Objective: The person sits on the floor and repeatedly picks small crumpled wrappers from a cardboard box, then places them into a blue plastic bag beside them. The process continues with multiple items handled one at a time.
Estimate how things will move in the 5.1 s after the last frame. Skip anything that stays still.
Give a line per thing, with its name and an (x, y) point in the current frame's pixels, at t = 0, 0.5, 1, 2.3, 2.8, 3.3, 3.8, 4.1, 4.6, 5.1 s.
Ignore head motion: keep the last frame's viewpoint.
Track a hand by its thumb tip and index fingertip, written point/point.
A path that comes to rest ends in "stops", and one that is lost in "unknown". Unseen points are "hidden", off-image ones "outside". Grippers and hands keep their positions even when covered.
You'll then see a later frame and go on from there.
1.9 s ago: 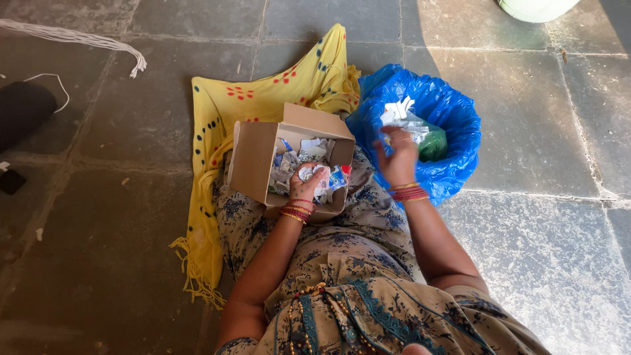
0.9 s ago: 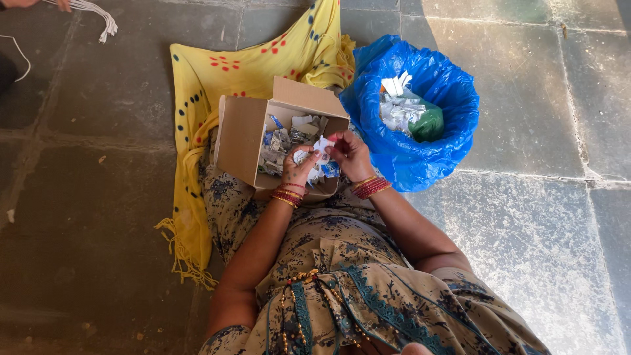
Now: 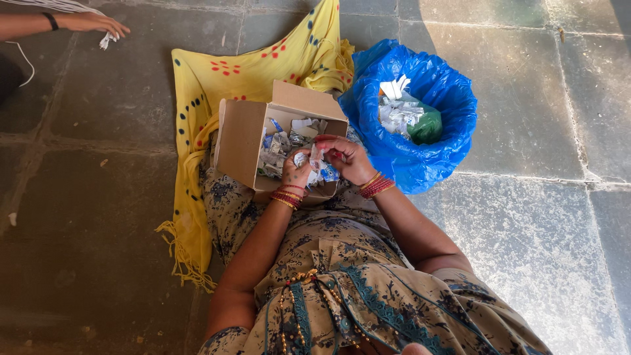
handful of white and blue paper scraps: (312, 168) (310, 166) (310, 166) (304, 166) (303, 164) (305, 166) (301, 163) stops
pale lilac paper scrap: (317, 154) (356, 132) hidden hidden hidden hidden hidden hidden hidden hidden
blue printed carton scrap: (328, 173) (330, 170) (326, 169) (411, 115) stops
white paper scrap: hidden hidden hidden hidden hidden (318, 160) (373, 121) (392, 114) hidden hidden
right hand: (329, 159)/(318, 147) (366, 125)/(364, 121) (333, 158)/(332, 150) (323, 165)/(318, 155) (382, 124)/(387, 112) (326, 159)/(327, 153) (387, 120)/(387, 114) (345, 151)/(344, 140) (358, 143)/(355, 139) (330, 161)/(327, 156)

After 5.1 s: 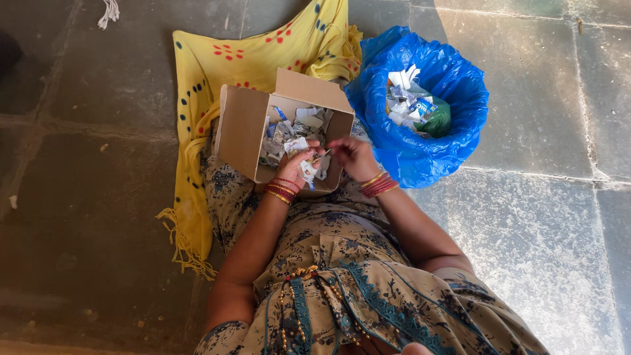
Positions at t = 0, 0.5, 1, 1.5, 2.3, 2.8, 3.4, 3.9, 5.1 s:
small white paper scrap: hidden hidden hidden hidden hidden (306, 169) (355, 134) (423, 104) (423, 104)
left hand: (310, 152)/(314, 145) (309, 145)/(317, 136) (310, 147)/(314, 139) (307, 158)/(310, 137) (309, 158)/(310, 138) (310, 149)/(310, 138) (307, 141)/(310, 139) (298, 140)/(308, 137) (313, 151)/(313, 143)
right hand: (335, 152)/(331, 147) (358, 141)/(353, 128) (375, 120)/(374, 114) (322, 163)/(323, 153) (324, 160)/(321, 154) (382, 124)/(389, 111) (363, 136)/(363, 130) (316, 178)/(316, 165) (320, 164)/(324, 148)

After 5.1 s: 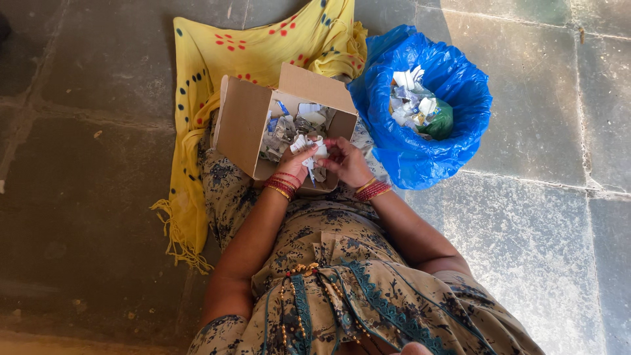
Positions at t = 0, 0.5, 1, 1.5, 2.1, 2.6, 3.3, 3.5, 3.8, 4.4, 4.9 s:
white card scrap: hidden (320, 145) (326, 149) (368, 131) (428, 105) (428, 105) (428, 105) (428, 105) (428, 105) hidden hidden
thin paper strip: hidden hidden hidden hidden hidden hidden hidden hidden (361, 120) (425, 125) (425, 125)
left hand: (314, 148)/(315, 140) (313, 147)/(310, 141) (317, 153)/(316, 146) (321, 152)/(323, 148) (324, 158)/(324, 147) (322, 158)/(327, 148) (323, 159)/(329, 150) (321, 162)/(323, 155) (320, 156)/(326, 143) stops
right hand: (321, 162)/(326, 145) (364, 134)/(365, 126) (327, 156)/(330, 147) (397, 115)/(408, 107) (338, 148)/(337, 142) (341, 150)/(338, 129) (364, 127)/(365, 114) (312, 154)/(303, 139) (375, 120)/(376, 111) (330, 150)/(329, 138) (335, 149)/(335, 142)

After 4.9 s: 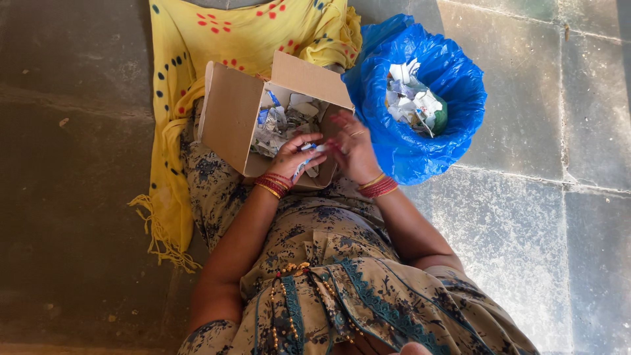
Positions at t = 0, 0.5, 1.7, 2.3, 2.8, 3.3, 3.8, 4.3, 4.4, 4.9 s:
handful of grey and white wrapper scraps: hidden hidden hidden hidden hidden hidden hidden (284, 132) (281, 134) (297, 149)
left hand: (314, 150)/(320, 136) (303, 144)/(311, 131) (307, 149)/(317, 130) (284, 129)/(312, 126) (265, 128)/(275, 117) (264, 129)/(271, 116) (267, 129)/(271, 117) (292, 133)/(287, 120) (289, 133)/(286, 122) (290, 136)/(297, 132)
right hand: (332, 147)/(332, 141) (337, 150)/(336, 140) (339, 139)/(337, 131) (305, 160)/(298, 155) (388, 112)/(388, 104) (293, 156)/(289, 141) (305, 136)/(297, 125) (290, 157)/(288, 120) (296, 162)/(295, 116) (340, 141)/(335, 123)

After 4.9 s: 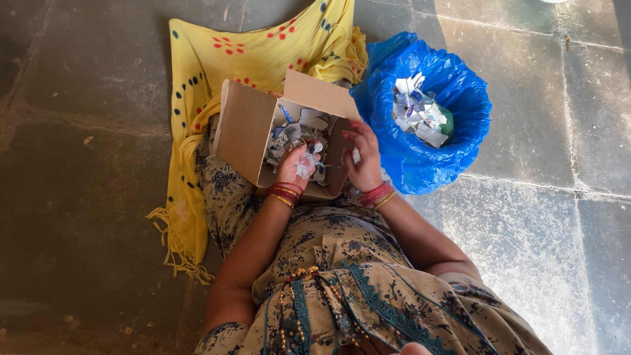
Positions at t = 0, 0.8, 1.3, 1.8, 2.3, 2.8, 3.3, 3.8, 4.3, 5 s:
open cardboard box: (288, 135) (293, 127) (291, 124) (292, 123) (290, 122) (294, 120) (297, 122) stops
handful of grey and white wrapper scraps: (309, 159) (338, 140) (332, 124) (339, 132) (345, 130) (351, 138) (341, 136) stops
pink wrapper scrap: hidden hidden hidden hidden hidden hidden hidden (369, 130) (396, 112) (424, 107)
left hand: (302, 146)/(309, 143) (339, 131)/(335, 124) (332, 111)/(330, 106) (342, 125)/(339, 118) (349, 121)/(347, 111) (358, 130)/(357, 124) (344, 128)/(342, 120) stops
right hand: (350, 150)/(346, 133) (358, 143)/(355, 123) (360, 139)/(355, 126) (359, 146)/(355, 136) (342, 178)/(336, 159) (340, 179)/(337, 169) (342, 180)/(335, 169) (369, 135)/(370, 127) (403, 115)/(404, 110) (383, 131)/(383, 125)

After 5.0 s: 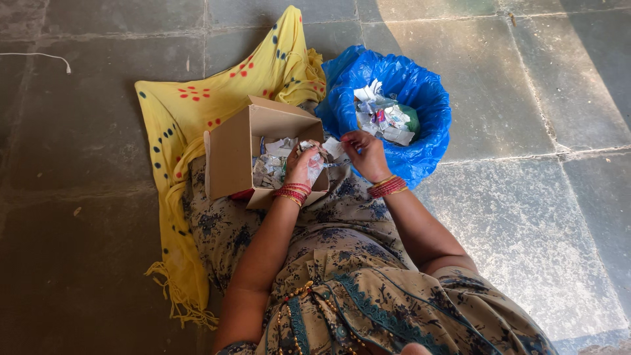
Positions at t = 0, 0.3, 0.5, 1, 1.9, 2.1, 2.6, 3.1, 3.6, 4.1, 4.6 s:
handful of grey and white wrapper scraps: (314, 158) (315, 158) (317, 162) (317, 161) (315, 160) (315, 160) (321, 166) (321, 169) (316, 167) (313, 167) (316, 162)
white torn wrapper piece: (333, 148) (387, 124) (387, 127) hidden hidden hidden hidden hidden hidden hidden hidden
white torn wrapper piece: hidden hidden (339, 155) (389, 124) hidden hidden hidden hidden hidden hidden hidden
left hand: (314, 149)/(313, 143) (317, 150)/(318, 144) (316, 150)/(318, 144) (317, 152)/(324, 142) (314, 151)/(320, 141) (316, 151)/(319, 141) (322, 157)/(325, 151) (325, 156)/(331, 152) (313, 150)/(316, 147) (311, 149)/(314, 147) (316, 158)/(319, 142)
right hand: (348, 144)/(346, 140) (380, 126)/(383, 115) (331, 151)/(331, 143) (382, 118)/(386, 112) (385, 131)/(385, 128) (424, 111)/(425, 107) (334, 150)/(336, 139) (386, 113)/(393, 103) (328, 173)/(328, 166) (331, 161)/(332, 156) (356, 141)/(359, 130)

